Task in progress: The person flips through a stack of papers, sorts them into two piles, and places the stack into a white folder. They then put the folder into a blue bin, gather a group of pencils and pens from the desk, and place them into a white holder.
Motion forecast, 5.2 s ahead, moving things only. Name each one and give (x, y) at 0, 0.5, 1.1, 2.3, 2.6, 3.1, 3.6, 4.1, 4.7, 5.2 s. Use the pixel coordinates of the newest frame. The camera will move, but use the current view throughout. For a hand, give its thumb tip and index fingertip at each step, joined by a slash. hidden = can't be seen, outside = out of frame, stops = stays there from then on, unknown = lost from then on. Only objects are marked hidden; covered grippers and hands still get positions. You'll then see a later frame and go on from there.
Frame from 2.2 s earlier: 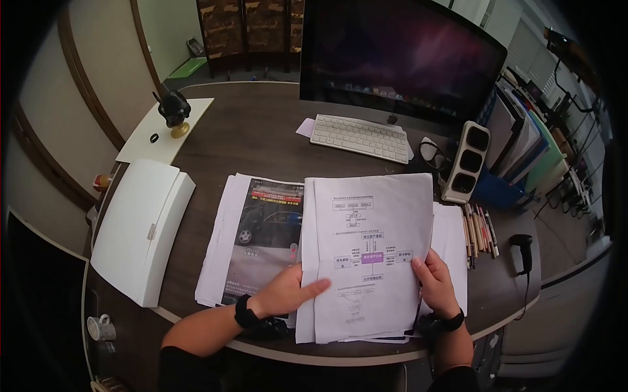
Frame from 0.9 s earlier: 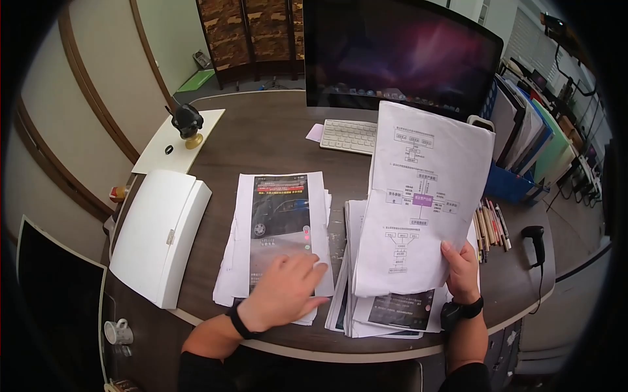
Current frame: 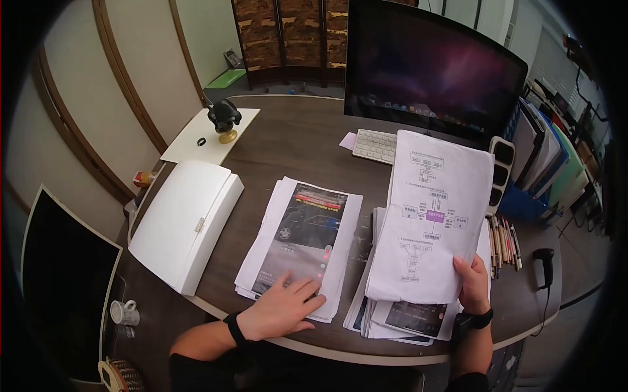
flowchart printout sheets: (432, 217) (426, 221) (394, 253) (306, 241) stops
restaurant photo printout: (417, 312) (417, 312) (417, 312) (417, 312) (417, 312) (417, 312) (453, 258) (426, 262) (386, 240) (392, 248)
printed text sheet: hidden hidden hidden hidden hidden hidden hidden (477, 256) (477, 256) (453, 265)
left hand: (314, 326)/(322, 299) (284, 313)/(285, 280) (365, 283)/(370, 262) (322, 282)/(329, 255) (381, 310)/(399, 283) (378, 308)/(393, 288) (377, 308)/(391, 288) (379, 272)/(381, 267) (354, 239)/(362, 237) (357, 244)/(364, 247)
right hand: (457, 257)/(451, 247) (453, 260)/(446, 250) (431, 291)/(421, 282) (470, 260)/(473, 251) (473, 259)/(475, 250) (465, 259)/(471, 247) (457, 267)/(470, 235) (451, 276)/(446, 261) (463, 265)/(472, 255) (464, 262)/(467, 255)

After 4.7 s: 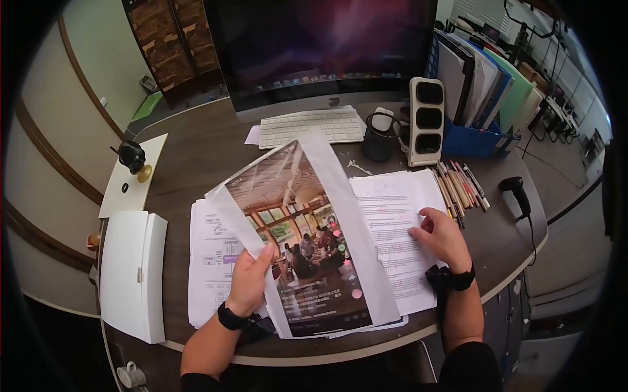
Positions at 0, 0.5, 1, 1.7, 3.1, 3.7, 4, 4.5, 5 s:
restaurant photo printout: (299, 240) (309, 246) (327, 263) (325, 262) (256, 221) (231, 258) stops
printed text sheet: (391, 245) (392, 244) (408, 250) hidden hidden hidden hidden hidden hidden
left hand: (270, 247)/(281, 239) (275, 250)/(286, 250) (292, 260)/(302, 254) (287, 257)/(300, 253) (215, 265)/(226, 257) (201, 284)/(205, 282) (193, 289)/(178, 272) (332, 303)/(332, 274) (336, 300)/(338, 268)
right hand: (414, 232)/(422, 216) (413, 227)/(415, 219) (407, 237)/(403, 228) (388, 253)/(379, 243) (408, 228)/(401, 227) (410, 221)/(404, 223) (421, 217)/(416, 217) (429, 219)/(425, 213) (410, 231)/(412, 211)

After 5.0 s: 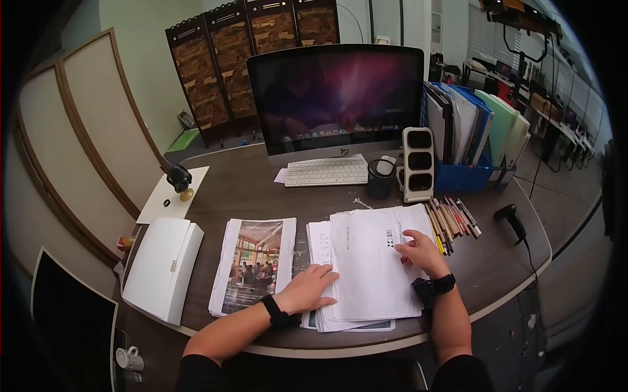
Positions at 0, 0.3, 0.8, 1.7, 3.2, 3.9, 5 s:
worn white envelope with logo: (372, 265) (368, 256) (301, 232) (298, 257) (263, 218) hidden hidden
orange car photo printout: hidden hidden (369, 264) (365, 264) (302, 251) (291, 235) (306, 247)
blank white sheet: hidden hidden hidden hidden (340, 240) (340, 240) (362, 238)
left hand: (333, 300)/(337, 274) (335, 286)/(326, 253) (280, 244)/(286, 237) (277, 265)/(285, 261) (272, 262)/(282, 260) (263, 259)/(269, 255) (276, 263)/(284, 262)
right hand: (397, 249)/(403, 235) (390, 251)/(392, 249) (409, 239)/(414, 236) (384, 257)/(402, 238) (339, 251)/(348, 239) (382, 237)/(382, 233) (393, 241)/(395, 235)

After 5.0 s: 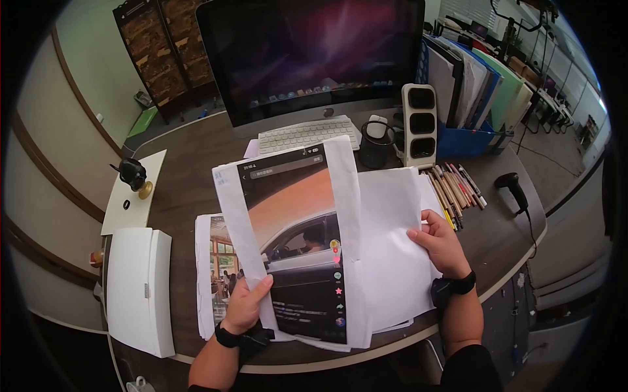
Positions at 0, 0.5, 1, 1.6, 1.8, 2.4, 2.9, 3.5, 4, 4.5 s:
orange car photo printout: (299, 245) (326, 257) (331, 255) (365, 270) (363, 277) (363, 258) (334, 258) (230, 271) (240, 275) (237, 271)
left hand: (268, 276)/(276, 271) (288, 292)/(282, 266) (298, 303)/(289, 281) (301, 314)/(299, 313) (306, 317)/(304, 308) (299, 304)/(304, 292) (260, 300)/(263, 291) (201, 301)/(200, 288) (209, 302)/(203, 295) (280, 352)/(283, 320)
right hand: (410, 230)/(410, 220) (384, 245)/(377, 230) (383, 265)/(377, 243) (395, 279)/(397, 270) (391, 282)/(394, 272) (378, 280)/(377, 280) (399, 265)/(386, 268) (391, 260)/(379, 262) (385, 264)/(375, 265) (397, 254)/(388, 255)

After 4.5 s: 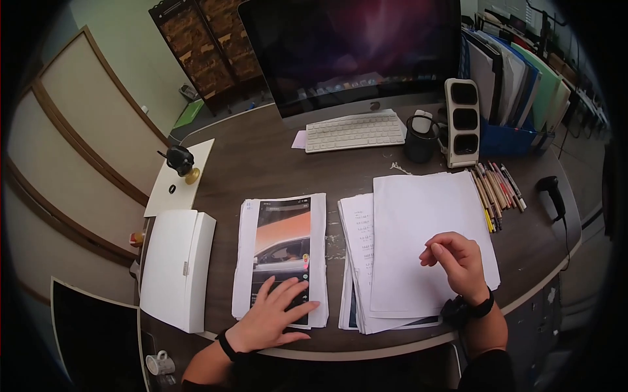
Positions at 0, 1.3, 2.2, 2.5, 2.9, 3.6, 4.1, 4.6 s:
blank white sheet: (417, 244) (417, 244) (382, 250) (361, 251) (347, 250) (364, 251) (372, 258) (372, 261)
white sheet with handwritten notes: hidden hidden (455, 222) (455, 222) (426, 246) (443, 239) (434, 247) hidden
left hand: (308, 337)/(316, 304) (373, 323)/(381, 285) (347, 268)/(354, 255) (328, 264)/(334, 259) (317, 259)/(322, 255) (327, 264)/(335, 256) (342, 276)/(346, 260) (345, 285)/(346, 266)
right hand: (434, 248)/(426, 247) (451, 235)/(462, 218) (434, 245)/(429, 241) (442, 233)/(442, 230) (447, 235)/(461, 223) (447, 228)/(443, 232) (430, 241)/(418, 239) (431, 243)/(417, 238)

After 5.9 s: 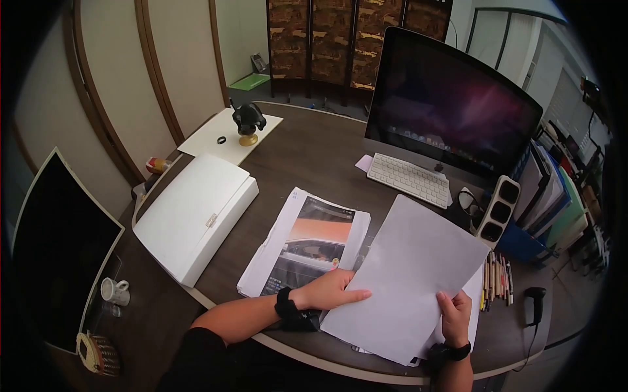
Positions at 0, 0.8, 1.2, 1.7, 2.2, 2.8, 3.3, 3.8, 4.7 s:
blank white sheet: (409, 279) (303, 241) (307, 255) (309, 257) (313, 254) stops
blank white sheet: hidden (419, 293) (419, 293) (419, 293) (419, 293) (419, 293) (424, 294) (426, 286) (357, 270)
left hand: (370, 294)/(370, 291) (269, 250)/(274, 246) (278, 258)/(281, 258) (281, 263)/(265, 247) (329, 290)/(333, 268) (385, 329)/(395, 301) (383, 330)/(394, 303) (401, 296)/(393, 272) (346, 270)/(347, 266)
right hand: (440, 294)/(437, 290) (450, 290)/(447, 291) (449, 291)/(445, 291) (447, 292)/(444, 293) (469, 295)/(474, 290) (477, 290)/(475, 285) (457, 293)/(464, 279) (459, 292)/(458, 285) (464, 298)/(482, 283)

